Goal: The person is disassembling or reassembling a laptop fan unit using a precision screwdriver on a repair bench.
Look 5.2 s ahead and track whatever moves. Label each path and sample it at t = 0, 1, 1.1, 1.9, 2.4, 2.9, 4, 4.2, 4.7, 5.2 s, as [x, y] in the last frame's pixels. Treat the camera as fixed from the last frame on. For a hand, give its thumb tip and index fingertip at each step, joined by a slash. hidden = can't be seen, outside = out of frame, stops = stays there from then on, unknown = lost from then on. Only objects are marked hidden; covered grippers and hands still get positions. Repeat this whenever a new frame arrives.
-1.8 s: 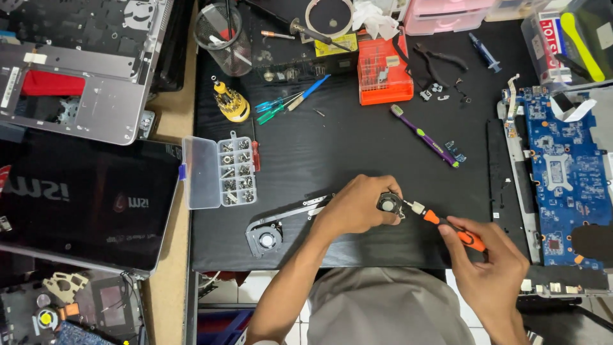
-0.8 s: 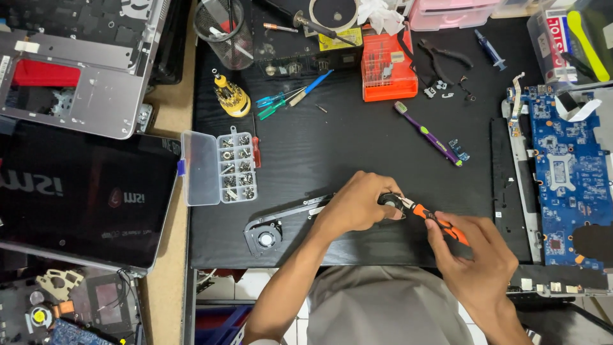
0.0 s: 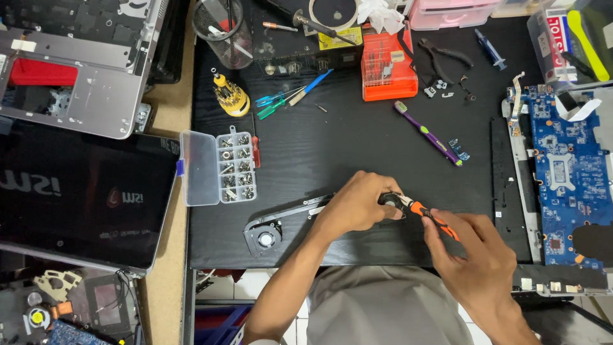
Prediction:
orange and black precision screwdriver: [433, 218] [442, 221] [439, 222] [431, 226] [431, 226] [430, 225] [414, 208] [411, 204] [403, 198] [400, 196]
right hand: [430, 220]/[435, 214] [440, 216]/[442, 211] [432, 219]/[441, 215] [427, 224]/[439, 221] [425, 223]/[437, 221] [424, 223]/[434, 221] [418, 217]/[421, 207] [465, 242]/[420, 209] [439, 208]/[429, 216] [442, 230]/[408, 201]

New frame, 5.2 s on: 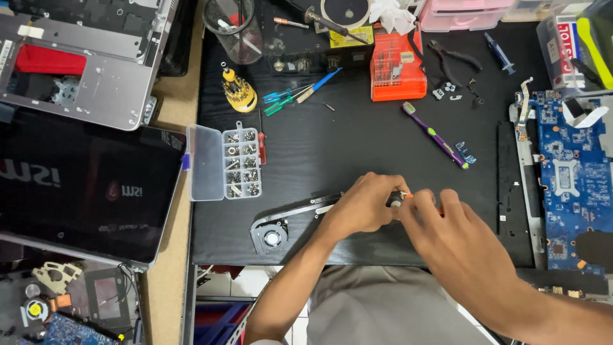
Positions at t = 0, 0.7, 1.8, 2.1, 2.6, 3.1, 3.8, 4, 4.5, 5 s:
orange and black precision screwdriver: [407, 196] [409, 196] [404, 194] [416, 198] [421, 199] [428, 200] [452, 173] [430, 141] [372, 125] [397, 129]
left hand: [400, 210]/[407, 201] [405, 213]/[400, 207] [405, 213]/[403, 199] [405, 213]/[402, 204] [406, 213]/[403, 205] [407, 213]/[406, 195] [396, 193]/[412, 196] [398, 193]/[414, 196] [397, 197]/[409, 196] [400, 203]/[404, 187]
right hand: [448, 230]/[415, 200] [447, 207]/[438, 223] [445, 212]/[424, 203] [457, 228]/[411, 193] [459, 230]/[416, 206] [422, 207]/[458, 220] [449, 181]/[453, 169] [426, 147]/[427, 134] [370, 128]/[371, 117] [394, 133]/[395, 119]

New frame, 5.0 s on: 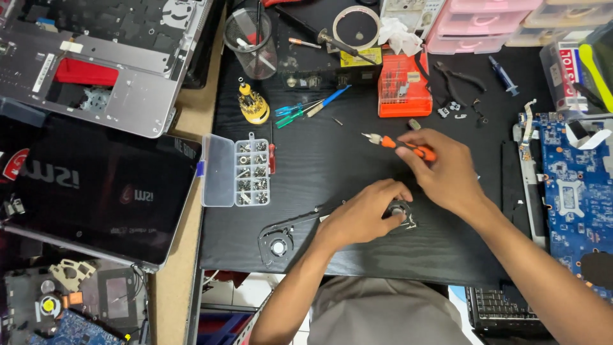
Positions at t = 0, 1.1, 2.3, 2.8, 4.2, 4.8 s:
orange and black precision screwdriver: [402, 146] [451, 240] [457, 246] [471, 241] [464, 245] [461, 244]
laptop dual-fan and heat pipe assembly: [322, 215] [334, 214] [338, 214] [335, 217] [333, 213] [332, 213]
left hand: [404, 217]/[408, 202] [410, 212]/[413, 205] [415, 221]/[420, 221] [409, 221]/[410, 211] [414, 227]/[412, 213] [412, 228]/[412, 213]
right hand: [400, 150]/[400, 136] [457, 248]/[452, 237] [456, 252]/[454, 238] [475, 251]/[479, 234] [466, 249]/[469, 239] [462, 248]/[465, 238]

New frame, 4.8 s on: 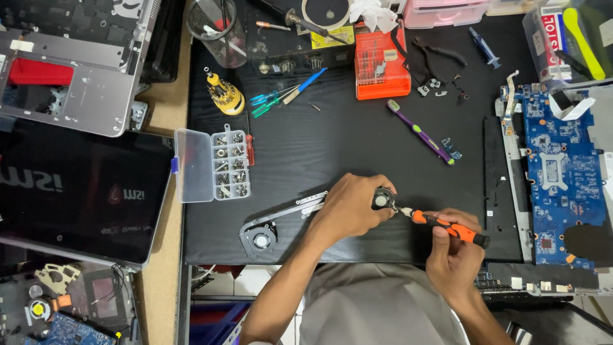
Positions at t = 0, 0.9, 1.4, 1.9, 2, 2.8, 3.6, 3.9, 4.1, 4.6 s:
orange and black precision screwdriver: [442, 224] [422, 231] [428, 211] [416, 216] [415, 217] [413, 215] [406, 218] [410, 217] [408, 216] [406, 213]
right hand: [442, 228]/[445, 218] [426, 238]/[418, 223] [425, 224]/[442, 205] [423, 222]/[431, 220] [416, 224]/[436, 228] [407, 226]/[443, 243] [403, 234]/[424, 232] [405, 229]/[434, 241] [459, 238]/[423, 229] [413, 221]/[426, 226]

